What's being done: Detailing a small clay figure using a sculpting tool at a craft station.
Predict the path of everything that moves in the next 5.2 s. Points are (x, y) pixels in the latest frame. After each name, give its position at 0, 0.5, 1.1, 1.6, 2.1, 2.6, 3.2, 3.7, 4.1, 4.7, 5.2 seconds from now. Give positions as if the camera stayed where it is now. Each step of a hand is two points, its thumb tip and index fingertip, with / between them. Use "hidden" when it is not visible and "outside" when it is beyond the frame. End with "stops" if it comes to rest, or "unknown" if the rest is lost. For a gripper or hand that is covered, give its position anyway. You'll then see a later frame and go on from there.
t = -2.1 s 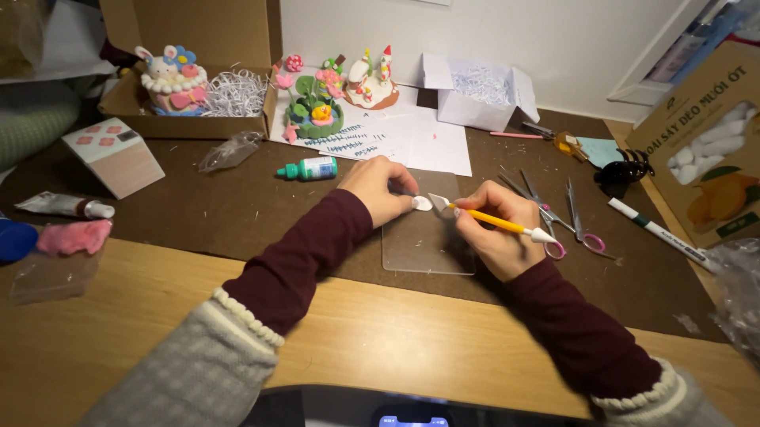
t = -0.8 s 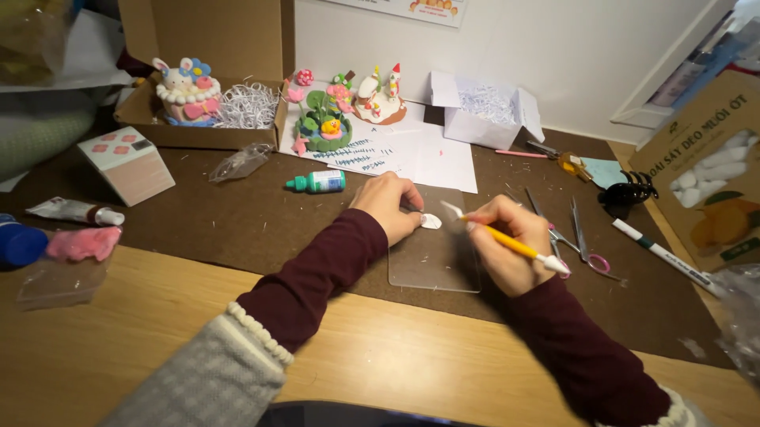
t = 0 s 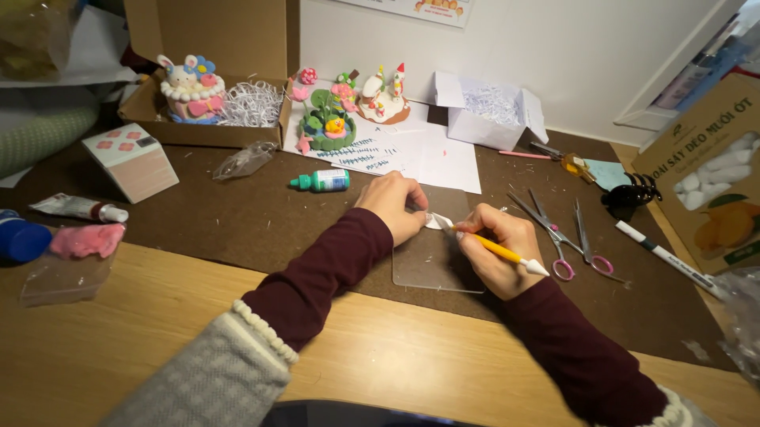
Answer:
yellow sculpting tool with white tips: (492, 246) (498, 247) (496, 247) (496, 250) (507, 241) stops
right hand: (464, 234)/(463, 237) (467, 231)/(463, 238) (466, 230)/(463, 236) (467, 233)/(464, 237) (477, 228)/(474, 225) (476, 229)/(473, 226) (474, 231)/(471, 229) stops

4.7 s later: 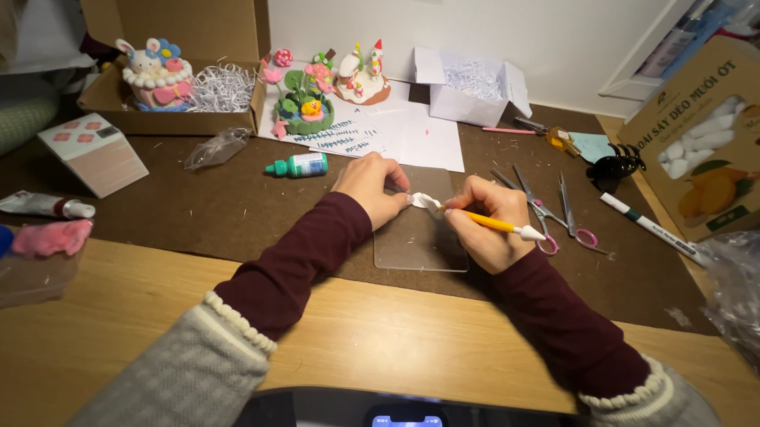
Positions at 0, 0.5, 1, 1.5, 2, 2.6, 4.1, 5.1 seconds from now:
yellow sculpting tool with white tips: (484, 221) (484, 220) (483, 221) (485, 220) (494, 216) (482, 223) (488, 221) (489, 200)
right hand: (453, 212)/(450, 210) (452, 212)/(450, 212) (452, 212)/(450, 212) (454, 212)/(451, 212) (462, 205)/(456, 205) (453, 208)/(450, 212) (456, 202)/(459, 217) (466, 185)/(465, 174)

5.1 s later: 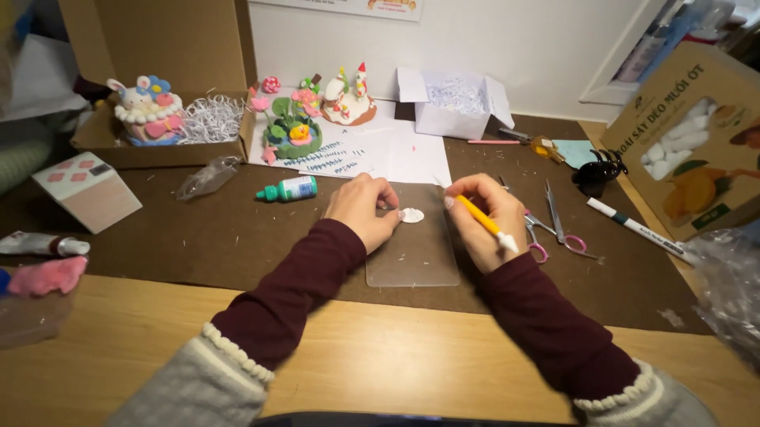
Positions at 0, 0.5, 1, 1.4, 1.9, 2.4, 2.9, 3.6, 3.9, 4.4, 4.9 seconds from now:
yellow sculpting tool with white tips: (475, 213) (466, 229) (468, 233) (466, 234) (474, 231) (474, 232) (468, 230) stops
right hand: (453, 201)/(451, 190) (438, 221)/(434, 214) (438, 222)/(433, 225) (441, 222)/(435, 222) (443, 219)/(438, 221) (444, 222)/(439, 222) (440, 219)/(437, 227) (436, 222)/(432, 225) (434, 218)/(433, 229) (437, 220)/(432, 220) (438, 220)/(436, 229)

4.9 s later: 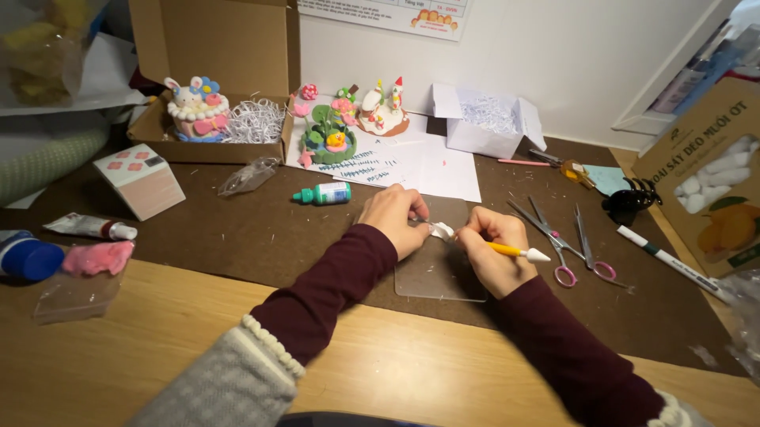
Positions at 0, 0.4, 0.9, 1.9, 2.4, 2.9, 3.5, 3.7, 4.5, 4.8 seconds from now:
yellow sculpting tool with white tips: (495, 247) (493, 249) (499, 249) (495, 252) (489, 248) (492, 255) (560, 228) (551, 225) (506, 256) (505, 254)
left hand: (427, 227)/(423, 221) (426, 227)/(423, 220) (426, 228)/(422, 220) (426, 230)/(423, 220) (425, 228)/(424, 221) (421, 228)/(423, 221) (436, 229)/(428, 223) (439, 238)/(433, 229) stops
right hand: (466, 235)/(463, 244) (463, 235)/(458, 237) (467, 233)/(461, 237) (464, 235)/(459, 238) (459, 235)/(457, 244) (459, 237)/(455, 244) (521, 203)/(519, 204) (509, 205)/(508, 201) (476, 242)/(469, 240) (473, 238)/(472, 250)

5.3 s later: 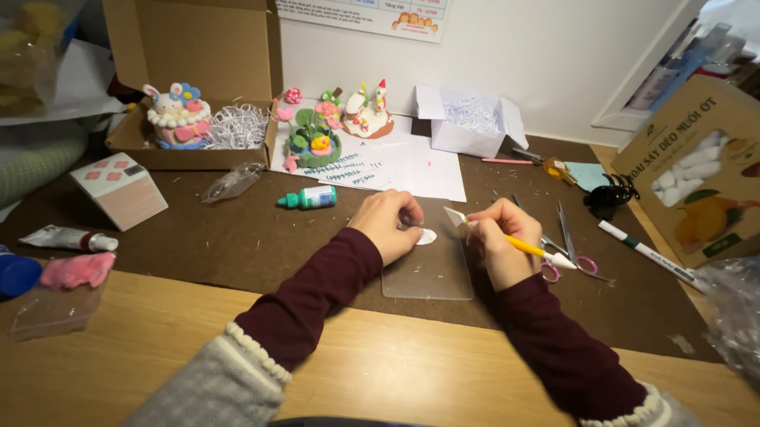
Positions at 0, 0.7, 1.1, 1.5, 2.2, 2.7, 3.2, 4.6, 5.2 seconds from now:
yellow sculpting tool with white tips: (511, 241) (505, 233) (483, 225) (481, 232) (482, 230) (495, 225) (485, 238) (486, 231) (495, 226)
small white clay piece: (426, 237) (428, 223) (437, 221) (433, 217) (431, 223) (444, 210) (448, 220) (417, 204) (416, 203)
left hand: (418, 232)/(417, 224) (423, 231)/(426, 213) (434, 225)/(441, 211) (433, 214)/(438, 197) (432, 216)/(432, 207) (439, 213)/(445, 201) (444, 223)/(444, 216) (423, 210)/(423, 202) (423, 208)/(432, 196)
right hand: (474, 224)/(467, 223) (473, 216)/(467, 207) (457, 208)/(449, 205) (447, 215)/(442, 220) (439, 227)/(442, 218) (448, 214)/(457, 204) (446, 222)/(448, 217) (459, 216)/(451, 203) (468, 213)/(465, 189)

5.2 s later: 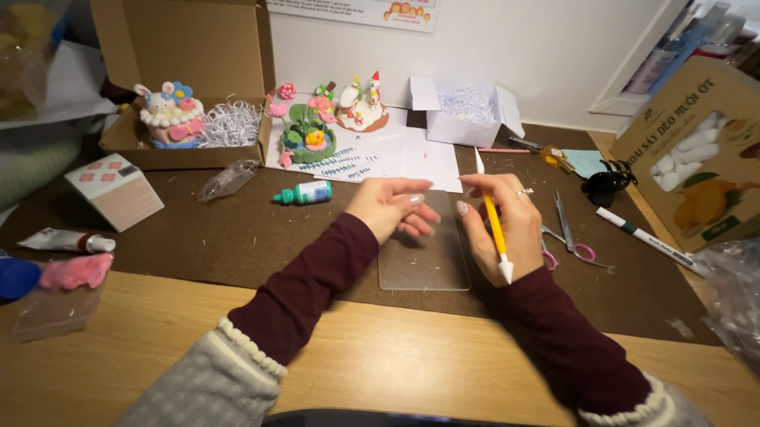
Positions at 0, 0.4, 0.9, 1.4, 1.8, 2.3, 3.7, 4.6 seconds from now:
yellow sculpting tool with white tips: (493, 216) (499, 295) outside (447, 220) (456, 216) (457, 218) (461, 222) (464, 215)
small white clay piece: (414, 196) (418, 202) (425, 188) (418, 189) hidden hidden (432, 197) (413, 180)
left hand: (421, 200)/(430, 188) (424, 208)/(431, 195) (427, 191)/(427, 200) (421, 195)/(425, 190) (440, 202)/(436, 207) (434, 205)/(436, 203) (439, 202)/(439, 209) (418, 185)/(421, 172)
right hand: (465, 204)/(462, 180) (497, 331)/(467, 318) (557, 354)/(540, 315) (426, 225)/(424, 187) (434, 211)/(434, 205) (436, 213)/(434, 200) (433, 213)/(430, 193) (444, 208)/(437, 179)

